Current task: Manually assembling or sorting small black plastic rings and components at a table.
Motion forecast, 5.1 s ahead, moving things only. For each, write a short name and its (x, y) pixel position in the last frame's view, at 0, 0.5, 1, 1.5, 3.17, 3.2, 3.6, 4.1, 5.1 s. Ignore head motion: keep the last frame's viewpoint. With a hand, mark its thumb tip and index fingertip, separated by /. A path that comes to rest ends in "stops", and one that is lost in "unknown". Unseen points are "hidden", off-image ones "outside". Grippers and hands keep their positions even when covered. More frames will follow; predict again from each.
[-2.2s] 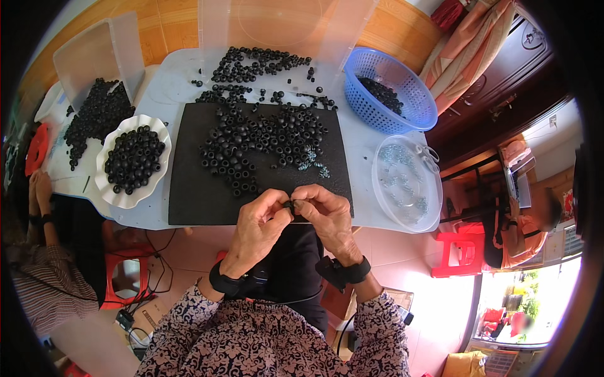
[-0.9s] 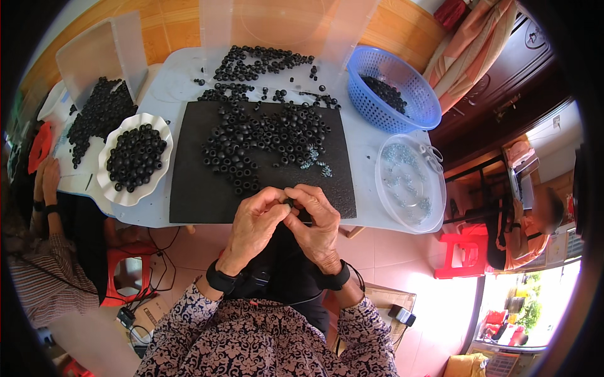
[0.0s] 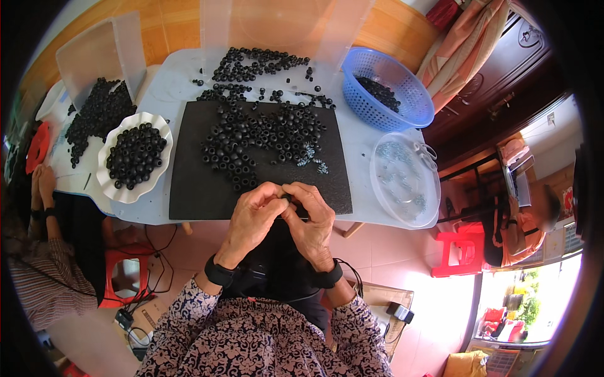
left hand: (284, 200)/(286, 200) (285, 194)/(286, 205) (284, 193)/(285, 206) (289, 194)/(292, 210) (271, 193)/(273, 187) (271, 193)/(274, 188) (275, 195)/(277, 189) (281, 193)/(281, 186) (279, 202)/(281, 197)
right hand: (281, 207)/(287, 186) (289, 200)/(293, 183) (285, 203)/(287, 183) (291, 200)/(292, 183) (280, 199)/(281, 186) (281, 201)/(281, 187) (285, 195)/(282, 189) (291, 192)/(290, 188) (316, 167)/(313, 158)

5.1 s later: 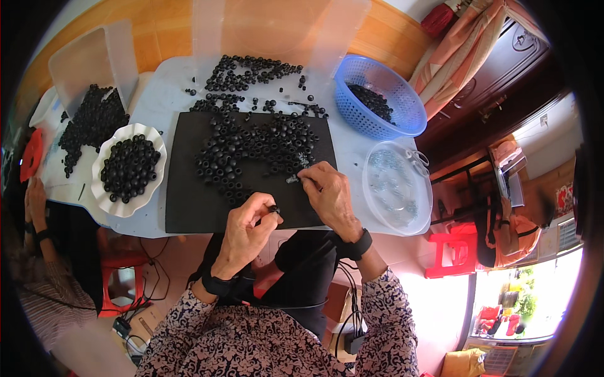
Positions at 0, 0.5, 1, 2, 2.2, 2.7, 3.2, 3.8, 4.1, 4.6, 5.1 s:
right hand: (308, 177)/(305, 168) (302, 183)/(301, 178) (294, 179)/(295, 174) (284, 206)/(284, 202) (286, 207)/(285, 203) (286, 190)/(282, 184) (286, 183)/(280, 173) (286, 212)/(277, 205) (285, 211)/(278, 202) (281, 213)/(278, 198) (277, 218)/(279, 196)

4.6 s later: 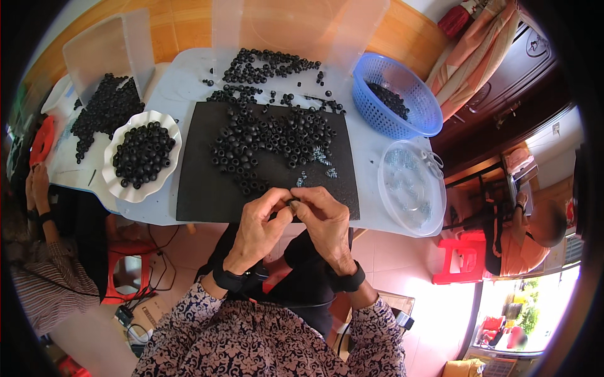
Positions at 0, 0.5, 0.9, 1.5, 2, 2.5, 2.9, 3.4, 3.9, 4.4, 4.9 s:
round black plastic bead: (290, 203) (292, 203) (286, 201) (296, 199) (312, 185) hidden hidden hidden hidden hidden hidden
left hand: (290, 209)/(293, 200) (289, 207)/(294, 199) (285, 207)/(290, 200) (287, 198)/(286, 190) (286, 201)/(286, 195) (289, 205)/(291, 203) (289, 206)/(293, 204) (286, 206)/(291, 205) (280, 204)/(284, 205) stops
right hand: (296, 206)/(294, 191) (292, 211)/(295, 189) (289, 205)/(290, 189) (293, 205)/(296, 189) (313, 192)/(316, 175) (300, 134)/(297, 125) (279, 160)/(269, 138) (276, 165)/(269, 151) (338, 171)/(330, 163) (335, 208)/(332, 200) (307, 178)/(304, 169)

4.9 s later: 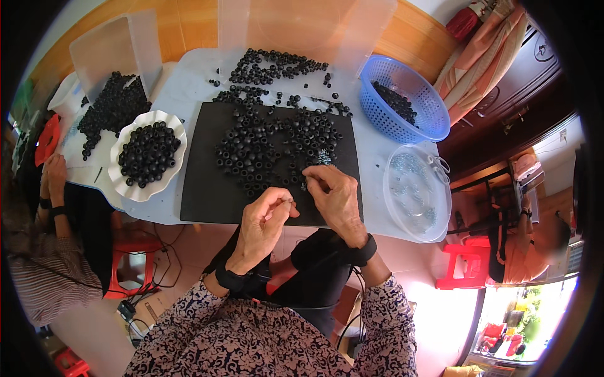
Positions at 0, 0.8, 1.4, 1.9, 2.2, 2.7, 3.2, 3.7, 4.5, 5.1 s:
round black plastic bead: hidden (293, 192) (290, 196) (296, 199) (294, 198) (296, 204) stops
left hand: (287, 203)/(290, 202) (286, 200)/(289, 192) (289, 200)/(290, 189) (293, 202)/(295, 198) (293, 204)/(293, 195) (294, 212)/(295, 201) (294, 209)/(297, 201) (293, 216)/(299, 208) stops
right hand: (312, 180)/(309, 171) (298, 197)/(298, 184) (296, 203)/(294, 194) (302, 205)/(299, 195) (303, 203)/(302, 197) (304, 209)/(305, 204) stops

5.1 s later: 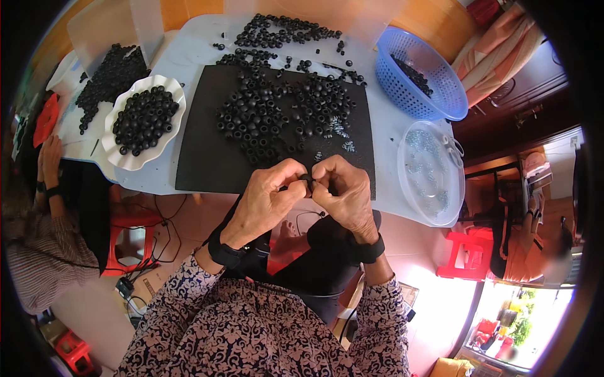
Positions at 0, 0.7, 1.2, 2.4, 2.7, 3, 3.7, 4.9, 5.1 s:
small black plastic plug: hidden hidden (313, 177) (330, 167) (312, 141) hidden hidden hidden hidden
left hand: (298, 185)/(304, 179) (298, 177)/(301, 181) (304, 187)/(307, 169) (305, 195)/(307, 184) (307, 193)/(307, 180) (305, 189)/(308, 179) (300, 185)/(304, 177) (295, 176)/(302, 172) (295, 174)/(302, 170)
right hand: (313, 185)/(318, 178) (311, 183)/(314, 176) (317, 179)/(315, 174) (334, 170)/(330, 162) (317, 145)/(316, 139) (320, 134)/(317, 130) (326, 157)/(326, 151) (313, 166)/(311, 159) (309, 172)/(303, 167)

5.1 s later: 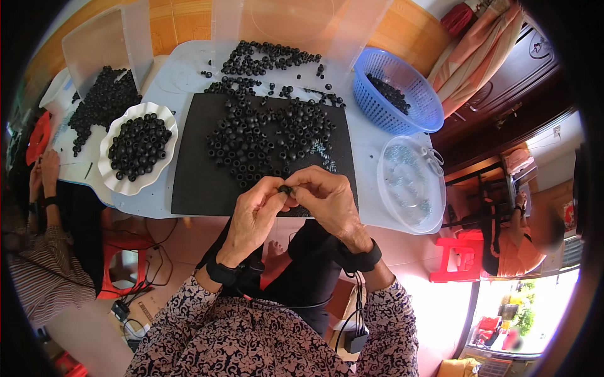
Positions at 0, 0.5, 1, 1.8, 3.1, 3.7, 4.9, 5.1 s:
round black plastic bead: (284, 189) (283, 188) (281, 186) (295, 206) (286, 197) stops
small black plastic plug: hidden hidden hidden hidden (300, 187) (292, 197) stops
left hand: (281, 193)/(288, 189) (279, 192)/(287, 188) (278, 189)/(287, 186) (292, 212)/(295, 207) (284, 201)/(289, 198) (283, 202)/(290, 200) (284, 201)/(294, 199) (284, 200)/(294, 191)
right hand: (295, 191)/(289, 186) (295, 192)/(291, 184) (291, 190)/(289, 186) (293, 161)/(295, 161) (305, 186)/(301, 182) (299, 198)/(294, 191) (296, 198)/(289, 186) (293, 203)/(291, 185)

